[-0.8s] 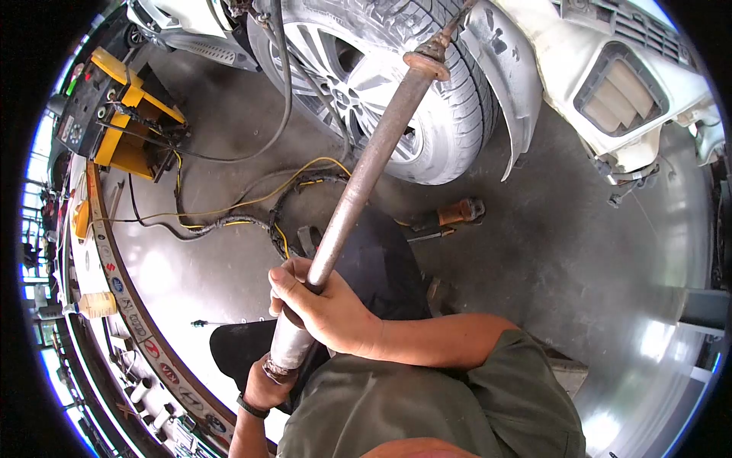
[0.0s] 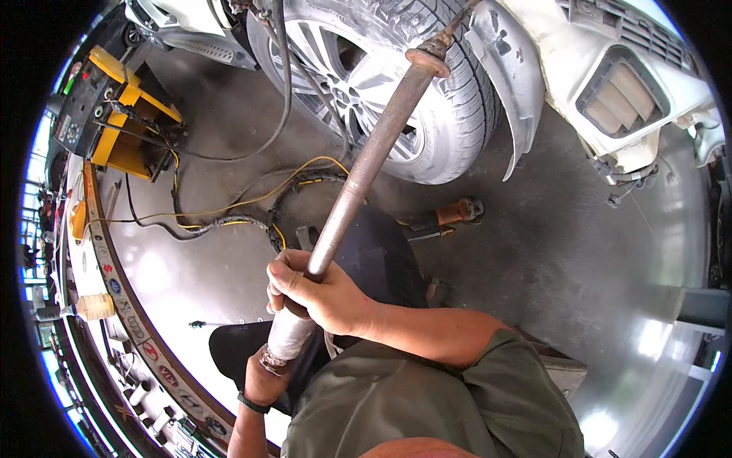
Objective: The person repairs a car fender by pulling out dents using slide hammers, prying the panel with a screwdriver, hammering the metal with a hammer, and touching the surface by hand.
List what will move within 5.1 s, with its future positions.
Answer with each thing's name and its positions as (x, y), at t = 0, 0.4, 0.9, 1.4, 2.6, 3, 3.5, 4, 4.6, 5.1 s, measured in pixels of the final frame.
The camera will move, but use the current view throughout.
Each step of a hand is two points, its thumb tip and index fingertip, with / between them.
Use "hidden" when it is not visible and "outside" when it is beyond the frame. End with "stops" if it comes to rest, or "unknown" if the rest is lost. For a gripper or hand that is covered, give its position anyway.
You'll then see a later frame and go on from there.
long steel slide hammer: (345, 210) (344, 209) (340, 199) (337, 216) (184, 317) (172, 447) hidden outside hidden hidden
left hand: (293, 361)/(287, 349) (290, 362)/(279, 355) (274, 346)/(268, 338) (258, 374)/(237, 362) (175, 457)/(180, 434) unknown
right hand: (273, 266)/(277, 293) (272, 272)/(278, 299) (264, 254)/(270, 273) (263, 253)/(280, 295) (107, 326)/(125, 340) unknown

